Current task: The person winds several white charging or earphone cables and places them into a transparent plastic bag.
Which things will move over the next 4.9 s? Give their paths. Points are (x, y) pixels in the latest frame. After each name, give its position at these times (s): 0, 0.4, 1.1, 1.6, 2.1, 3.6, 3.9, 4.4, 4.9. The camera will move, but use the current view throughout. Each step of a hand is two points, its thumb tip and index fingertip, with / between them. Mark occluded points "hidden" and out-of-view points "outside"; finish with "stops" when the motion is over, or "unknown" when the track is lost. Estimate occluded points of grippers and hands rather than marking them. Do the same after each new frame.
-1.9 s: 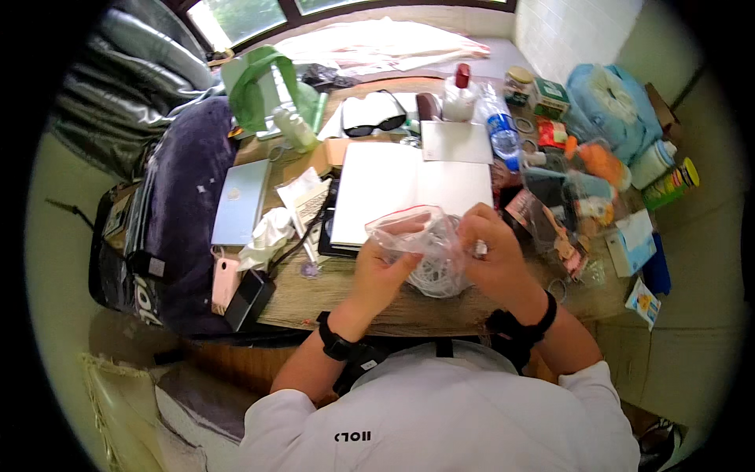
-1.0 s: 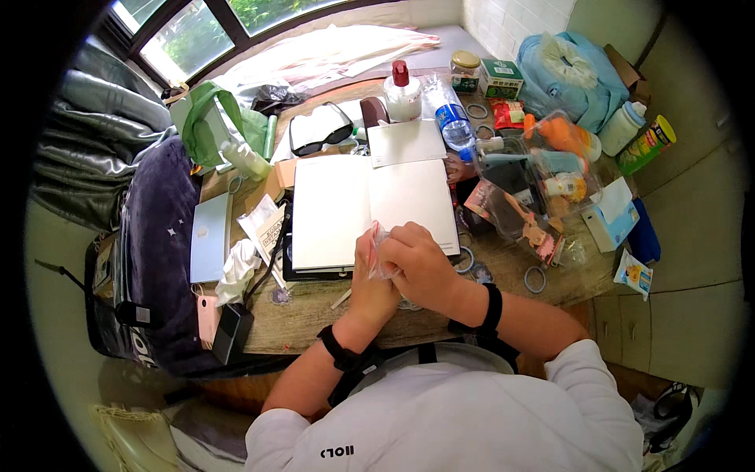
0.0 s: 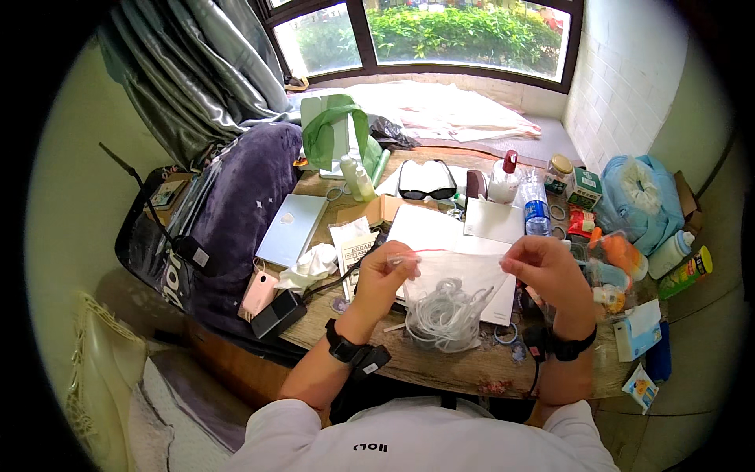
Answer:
transparent zip bag with white cables: (448, 299) (453, 290) (453, 289) (457, 289) (462, 289) (477, 304) stops
left hand: (414, 261)/(416, 257) (400, 248)/(403, 244) (396, 250)/(392, 253) (372, 246)/(376, 243) (368, 248)/(356, 236) (472, 259)/(469, 254) (462, 260)/(459, 256) (468, 264)/(465, 260) (468, 266)/(466, 261)
right hand: (502, 265)/(505, 265) (507, 241)/(505, 239) (504, 234)/(506, 239) (499, 240)/(501, 244) (499, 253)/(497, 246) (503, 261)/(506, 246) (492, 261)/(497, 247) stops

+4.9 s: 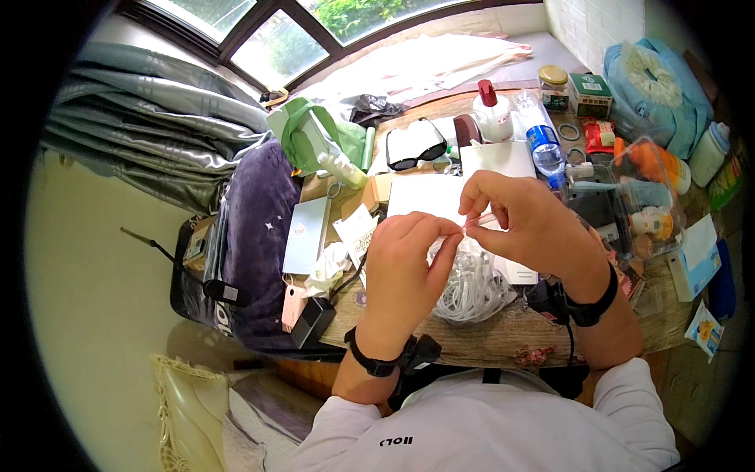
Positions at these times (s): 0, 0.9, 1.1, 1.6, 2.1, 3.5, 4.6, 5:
transparent zip bag with white cables: (472, 281) (458, 283) (457, 285) (449, 290) (433, 295) (461, 309) (380, 336) (257, 324)
left hand: (454, 235)/(449, 230) (449, 239)/(441, 233) (450, 243)/(443, 237) (451, 240)/(443, 236) (442, 249)/(435, 245) (455, 261)/(448, 257) (376, 314)/(369, 311) (252, 253)/(252, 255)
right hand: (478, 226)/(478, 207) (482, 233)/(479, 215) (477, 237)/(478, 223) (473, 237)/(479, 230) (465, 245)/(464, 235) (467, 253)/(468, 246) (465, 291)/(467, 288) (482, 288)/(475, 268)

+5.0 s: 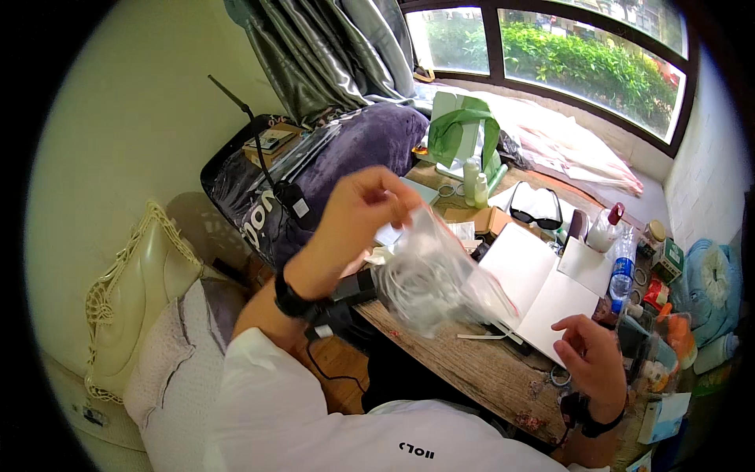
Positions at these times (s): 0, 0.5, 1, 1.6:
transparent zip bag with white cables: (434, 277) (422, 150) stops
left hand: (414, 201)/(409, 202) (391, 103)/(391, 105) (417, 156)/(410, 139) (487, 271)/(487, 257)
right hand: (555, 349)/(558, 331) (539, 390)/(544, 382) (536, 389)/(541, 382) (558, 345)/(563, 340)

